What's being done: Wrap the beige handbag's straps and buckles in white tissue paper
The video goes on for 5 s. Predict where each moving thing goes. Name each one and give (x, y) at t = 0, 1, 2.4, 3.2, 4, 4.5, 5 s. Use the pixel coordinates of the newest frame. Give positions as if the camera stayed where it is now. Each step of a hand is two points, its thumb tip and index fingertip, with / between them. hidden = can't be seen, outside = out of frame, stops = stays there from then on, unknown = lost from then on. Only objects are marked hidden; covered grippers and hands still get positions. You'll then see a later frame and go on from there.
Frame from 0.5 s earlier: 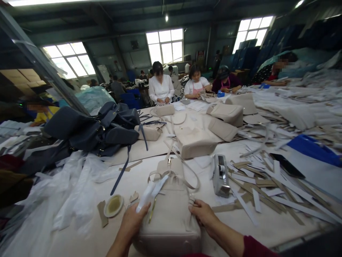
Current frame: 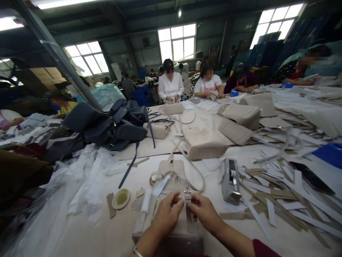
left hand: (179, 200)/(179, 197) (185, 192)/(187, 194) (190, 206)/(188, 210) (187, 189)/(191, 194) (192, 195)/(195, 195) (193, 192)/(194, 203) (199, 195)/(200, 200)
right hand: (187, 205)/(185, 204) (195, 184)/(196, 186) (193, 195)/(190, 192) (192, 204)/(189, 201) (190, 191)/(189, 193) (236, 179)/(237, 183) (236, 197)/(238, 203)

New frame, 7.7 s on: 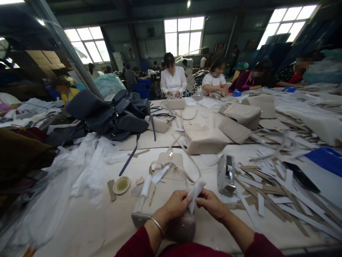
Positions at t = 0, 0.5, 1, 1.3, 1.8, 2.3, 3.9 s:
beige handbag with straps: (165, 200) (164, 199) (165, 196) (164, 199) (163, 196) (162, 198) (159, 195)
white tissue paper sheet: (196, 193) (194, 189) (193, 187) (196, 188) (198, 193) (194, 193) hidden
left hand: (193, 200)/(195, 205) (190, 196)/(189, 205) (188, 195)/(187, 204) (188, 198)/(187, 203) (187, 204)/(189, 201) (186, 201)/(189, 206) (154, 204)/(157, 200)
right hand: (194, 200)/(192, 197) (196, 192)/(196, 192) (232, 182)/(232, 185) (227, 196)/(230, 202) (192, 198)/(194, 206) (191, 203)/(189, 208) (141, 165)/(142, 163)

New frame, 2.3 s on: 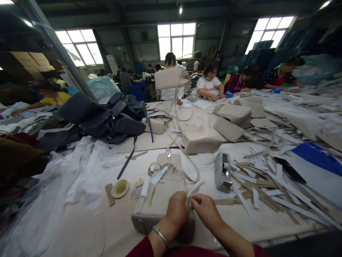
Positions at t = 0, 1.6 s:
left hand: (187, 199)/(190, 204) (155, 204)/(158, 200)
right hand: (192, 200)/(190, 206) (141, 167)/(141, 165)

